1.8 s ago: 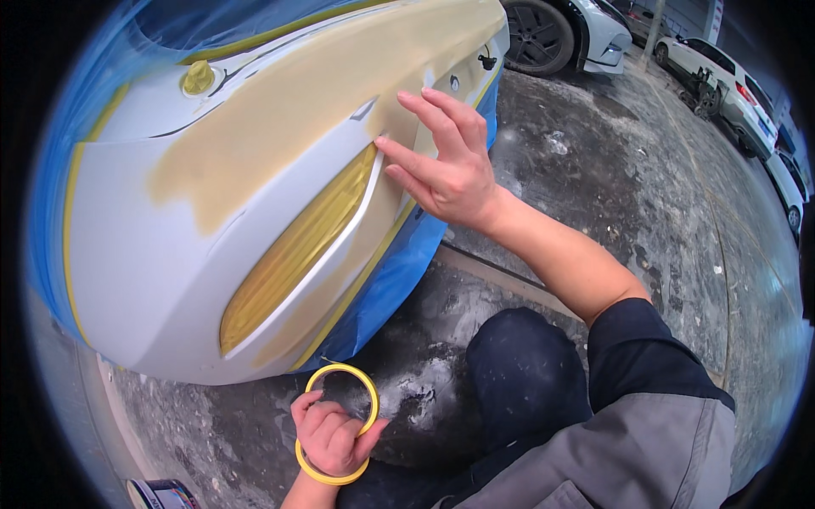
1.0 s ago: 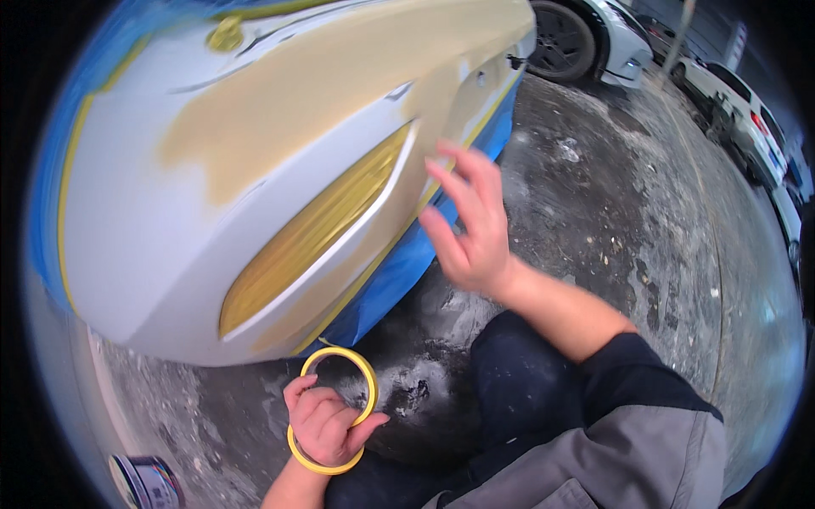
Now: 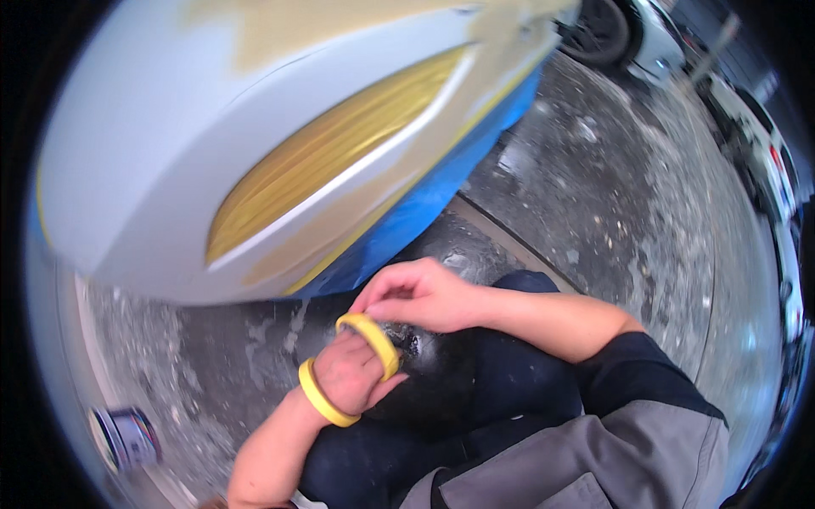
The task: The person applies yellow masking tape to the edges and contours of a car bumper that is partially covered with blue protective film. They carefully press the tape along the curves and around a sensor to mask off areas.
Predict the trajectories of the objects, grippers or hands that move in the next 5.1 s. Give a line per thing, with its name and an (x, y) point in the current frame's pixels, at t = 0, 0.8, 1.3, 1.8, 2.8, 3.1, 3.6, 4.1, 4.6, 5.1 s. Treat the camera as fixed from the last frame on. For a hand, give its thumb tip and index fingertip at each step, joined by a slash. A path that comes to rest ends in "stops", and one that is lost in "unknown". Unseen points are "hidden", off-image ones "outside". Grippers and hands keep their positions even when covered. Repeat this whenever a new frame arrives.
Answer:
yellow masking tape roll: (368, 345) (333, 326) (365, 319) (360, 337) (412, 170) (434, 117) (434, 21) (497, 6) (505, 4) (519, 7)
left hand: (397, 378)/(392, 361) (366, 345)/(363, 325) (388, 346)/(389, 333) (384, 367)/(390, 347) (325, 185)/(349, 229) (420, 102)/(433, 132) outside outside outside (536, 2)/(511, 2)
right hand: (372, 314)/(362, 311) (370, 359)/(357, 323) (384, 318)/(368, 298) (377, 319)/(374, 313) (464, 74)/(469, 75) (461, 74)/(458, 87) (442, 105)/(419, 115) (462, 114)/(480, 96) (447, 107)/(465, 108) (437, 115)/(449, 98)

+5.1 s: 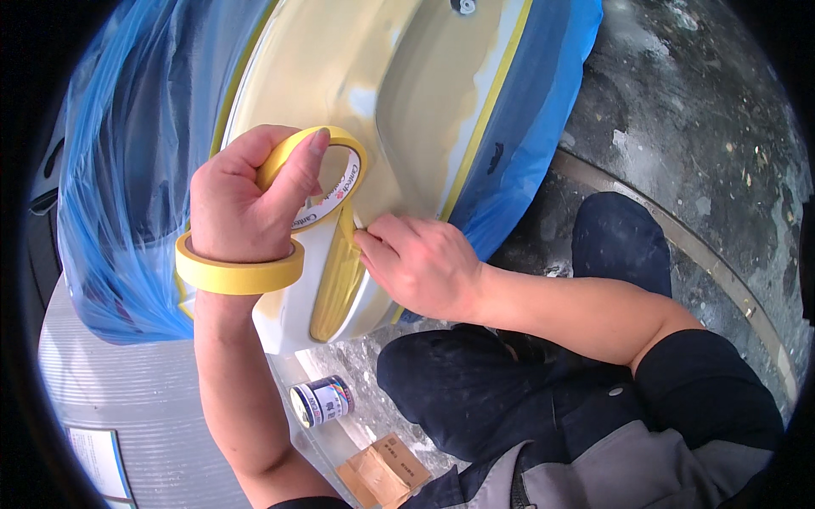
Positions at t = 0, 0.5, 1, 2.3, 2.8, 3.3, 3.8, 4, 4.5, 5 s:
yellow masking tape roll: (313, 179) (313, 184) (308, 190) (295, 202) (293, 207) (352, 403) (365, 345) (358, 344) (347, 335) (352, 305)
left hand: (320, 139)/(318, 147) (321, 148)/(315, 156) (310, 155)/(306, 157) (276, 170)/(282, 169) (272, 175)/(282, 175) (361, 389)/(343, 405) (303, 374)/(336, 352) (296, 386)/(328, 346) (398, 303)/(372, 281) (393, 274)/(374, 252)
right hand: (372, 256)/(370, 243) (370, 244)/(365, 233) (370, 248)/(366, 233) (371, 231)/(385, 172) (356, 217)/(403, 150) (352, 221)/(402, 148) (352, 219)/(398, 146) stops

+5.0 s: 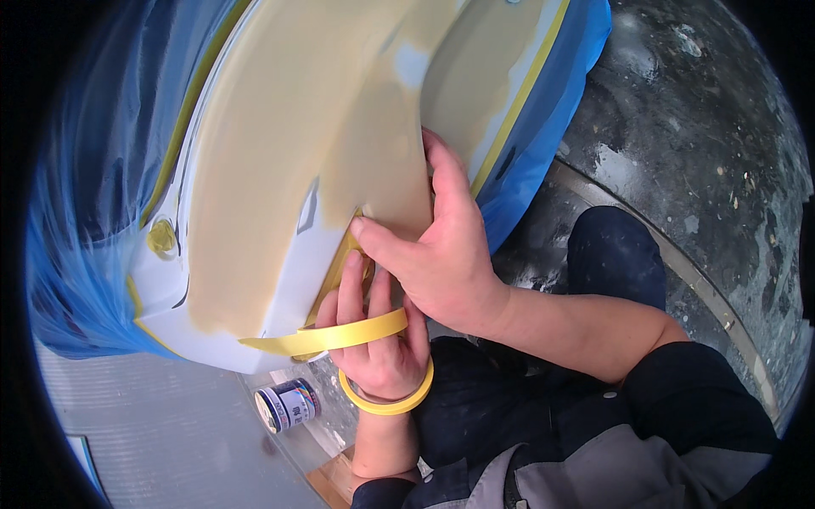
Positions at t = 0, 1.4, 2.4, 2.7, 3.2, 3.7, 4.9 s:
yellow masking tape roll: (353, 331) (357, 326) (346, 346) (349, 299) (355, 287) (299, 343) (258, 252)
left hand: (401, 292)/(383, 266) (418, 292)/(391, 263) (397, 298)/(382, 278) (387, 270)/(373, 237) (391, 265)/(373, 231) (331, 264)/(332, 255) (325, 215)/(321, 226)
right hand: (356, 227)/(411, 138) (379, 263)/(363, 210) (415, 237)/(420, 197) (484, 264)/(482, 238) (563, 238)/(558, 216) (594, 211)/(591, 195) (599, 217)/(596, 206)

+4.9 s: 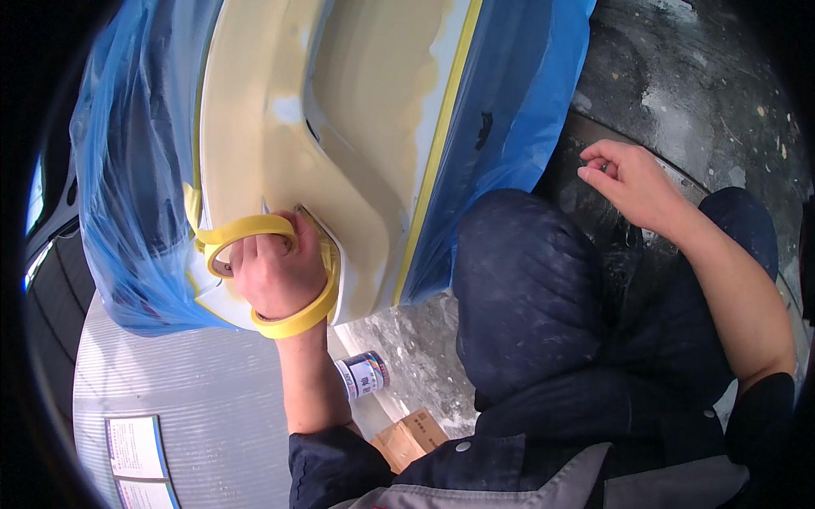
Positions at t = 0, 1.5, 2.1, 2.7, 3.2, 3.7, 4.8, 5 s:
yellow masking tape roll: (251, 244) (255, 250) (557, 227) (727, 90) (571, 6) (469, 72) (384, 4) (371, 11)
left hand: (295, 213)/(290, 222) (296, 220)/(289, 219) (600, 271)/(611, 250) (743, 131)/(732, 125) (615, 22)/(602, 8) (550, 106)/(522, 140) (368, 68)/(382, 101) (345, 73)/(372, 113)
right hand: (586, 173)/(589, 160) (598, 150)/(601, 142) (591, 164)/(597, 159) (703, 35)/(684, 53) outside (439, 34)/(421, 35) outside outside

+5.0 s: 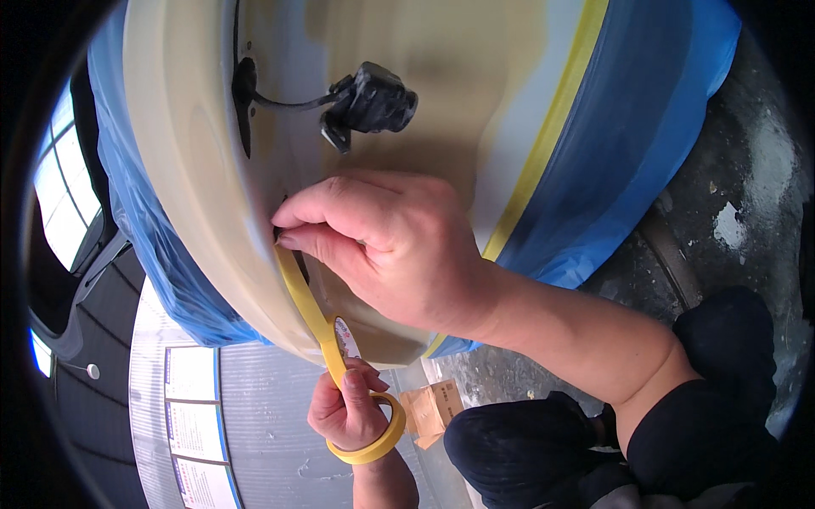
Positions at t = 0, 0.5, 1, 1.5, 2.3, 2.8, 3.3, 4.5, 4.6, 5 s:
yellow masking tape roll: (341, 356) (336, 342) (335, 336) (335, 332) (324, 366) (292, 387) (286, 385) (293, 435) (299, 428) (284, 384)
left hand: (341, 369)/(367, 375) (327, 360)/(360, 363) (322, 356)/(356, 359) (323, 355)/(352, 359) (301, 400)/(335, 395) (317, 455)/(336, 423) (328, 454)/(329, 414) outside/(348, 438) outside/(350, 457) (322, 465)/(332, 422)
right hand: (286, 235)/(287, 219) (288, 225)/(288, 208) (290, 231)/(292, 217) (290, 229)/(293, 210) (307, 253)/(317, 233) (298, 226)/(313, 224) (291, 212)/(308, 216) (296, 333)/(323, 324) (302, 320)/(328, 321) (299, 234)/(312, 240)

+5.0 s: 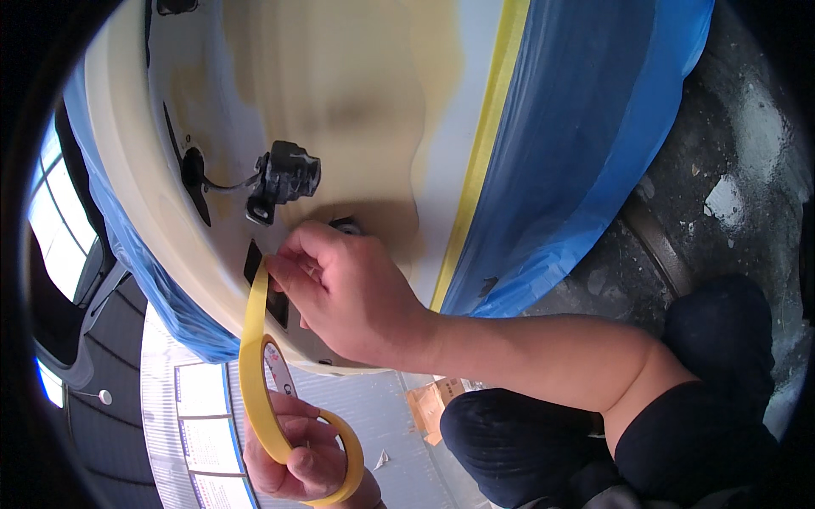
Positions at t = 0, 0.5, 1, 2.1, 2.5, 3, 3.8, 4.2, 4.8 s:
left hand: (299, 461)/(313, 427) (294, 459)/(311, 422) (292, 459)/(313, 423) (285, 446)/(306, 417) (286, 439)/(303, 412) (297, 449)/(304, 415) (305, 439)/(307, 412) (304, 443)/(304, 412) (298, 439)/(300, 408)
right hand: (272, 268)/(285, 271) (261, 248)/(270, 264) (260, 249)/(271, 260) (303, 259)/(282, 220) (274, 258)/(275, 252) (269, 248)/(271, 250) (263, 252)/(268, 257) (263, 248)/(270, 254) (286, 268)/(278, 250)

